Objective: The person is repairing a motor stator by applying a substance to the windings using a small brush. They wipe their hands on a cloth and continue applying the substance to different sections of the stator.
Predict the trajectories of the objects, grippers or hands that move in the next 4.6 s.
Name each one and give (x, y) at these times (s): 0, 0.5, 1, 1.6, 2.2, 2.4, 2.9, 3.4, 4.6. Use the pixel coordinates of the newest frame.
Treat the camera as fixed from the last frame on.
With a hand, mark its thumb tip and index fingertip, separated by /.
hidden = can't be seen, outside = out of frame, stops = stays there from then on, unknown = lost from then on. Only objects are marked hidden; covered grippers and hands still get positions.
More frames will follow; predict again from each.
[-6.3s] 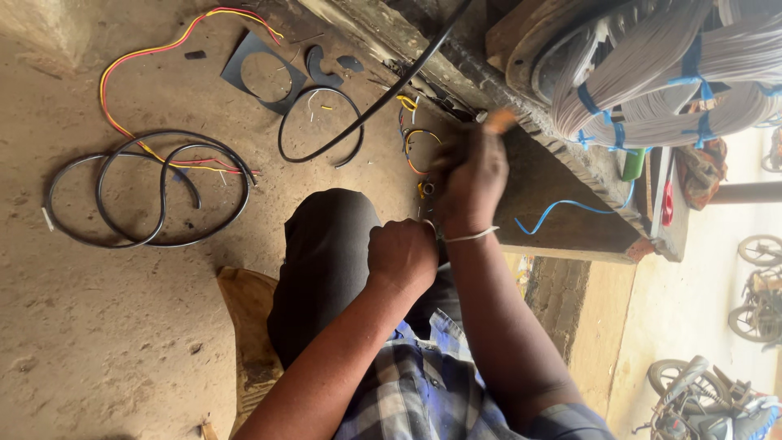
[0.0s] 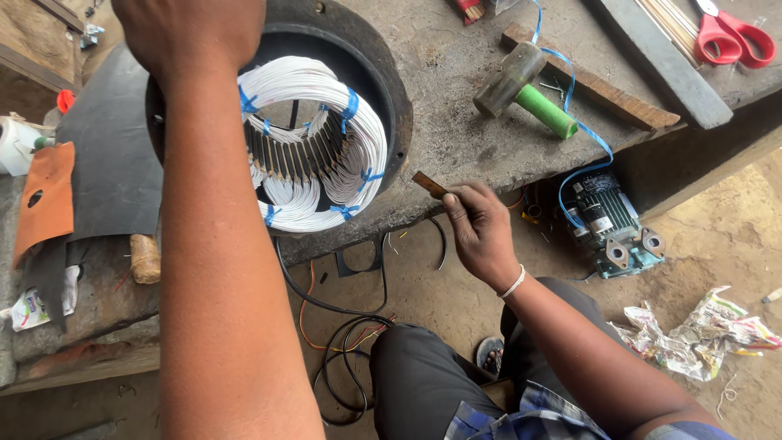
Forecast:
motor stator with white windings: hidden (295, 114) (290, 113) (296, 125) (307, 128) (304, 124) (304, 127) (302, 129) (327, 138)
small orange-tipped blade: (436, 189) (434, 143) (416, 118) (415, 106) (402, 62) (425, 182) (409, 205) (417, 184) (492, 149)
right hand: (446, 197)/(446, 188) (436, 163)/(442, 128) (423, 144)/(422, 109) (422, 125)/(417, 86) (422, 108)/(414, 67) (444, 192)/(430, 158) (419, 213)/(412, 189) (421, 220)/(416, 191) (602, 104)/(623, 91)

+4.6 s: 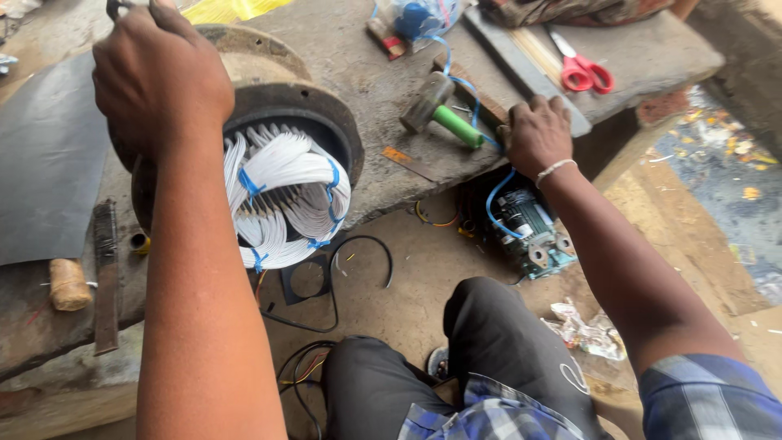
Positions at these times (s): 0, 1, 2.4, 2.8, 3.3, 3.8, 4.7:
motor stator with white windings: (257, 153) (264, 145) (276, 141) (276, 139) (247, 140) stops
brown wooden stick: (483, 100) (554, 45) (495, 98) stops
long flat grey bar: (525, 70) (525, 70) (567, 23) (590, 41) (487, 152) (432, 174) (358, 151)
left hand: (158, 3)/(167, 43) (173, 15)/(190, 49) (191, 3)/(197, 37) (206, 1)/(200, 30) (163, 196)/(169, 181) (255, 333)/(249, 324) (303, 333)/(295, 325)
right hand: (501, 126)/(516, 115) (579, 90)/(585, 68) (571, 118)/(586, 77) (575, 119)/(597, 81) (531, 204)/(524, 163) (503, 231)/(498, 200) (538, 152)/(516, 105)

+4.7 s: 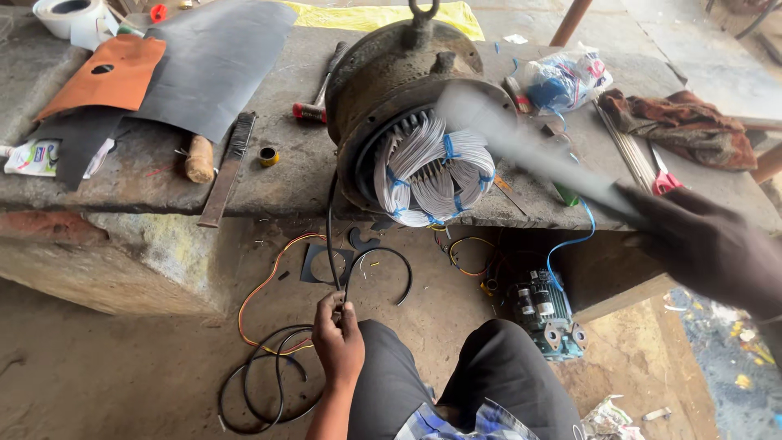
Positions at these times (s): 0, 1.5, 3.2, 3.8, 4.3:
long flat grey bar: (556, 161) (379, 198) (684, 244) (491, 303) (518, 280)
left hand: (346, 305)/(342, 296) (357, 308)/(353, 294) (294, 316)/(282, 307) (254, 335)/(241, 329) (236, 339)/(221, 334)
right hand: (634, 235)/(631, 191) (534, 201)/(480, 149) (581, 340)/(582, 333) (461, 387)/(460, 386) (485, 349)/(489, 332)

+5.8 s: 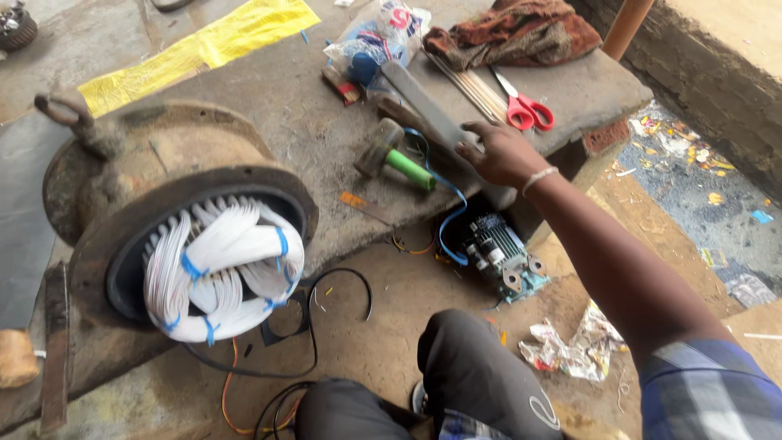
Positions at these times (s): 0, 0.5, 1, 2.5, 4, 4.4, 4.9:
long flat grey bar: (442, 128) (436, 154) stops
reddish-brown cloth: (513, 34) (510, 27) outside (498, 258) (349, 337) (372, 348) (392, 337)
right hand: (466, 145)/(478, 121) (515, 41)/(511, 19) outside (479, 272)/(455, 239) (448, 274)/(384, 283) (458, 263)/(409, 246) (398, 298)/(352, 304)

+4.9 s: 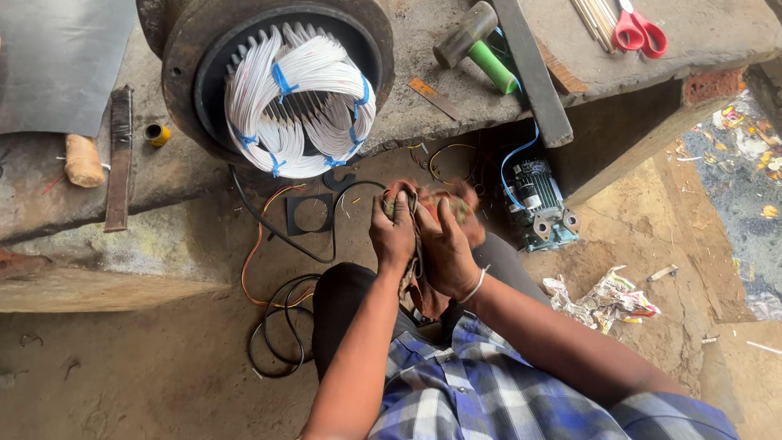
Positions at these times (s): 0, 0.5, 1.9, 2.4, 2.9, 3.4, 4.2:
reddish-brown cloth: (434, 232) (375, 234) (386, 219) (400, 251) (359, 229) (440, 216) (389, 242)
left hand: (404, 195)/(400, 192) (326, 187)/(349, 180) (348, 195)/(382, 185) (365, 203)/(376, 207) (298, 212)/(340, 186) (344, 226)/(400, 205) (321, 224)/(343, 184)
right hand: (447, 199)/(397, 197) (501, 200)/(420, 208) (436, 246)/(403, 220) (416, 224)/(386, 219) (445, 225)/(432, 182) (453, 202)/(452, 189) (412, 250)/(397, 249)

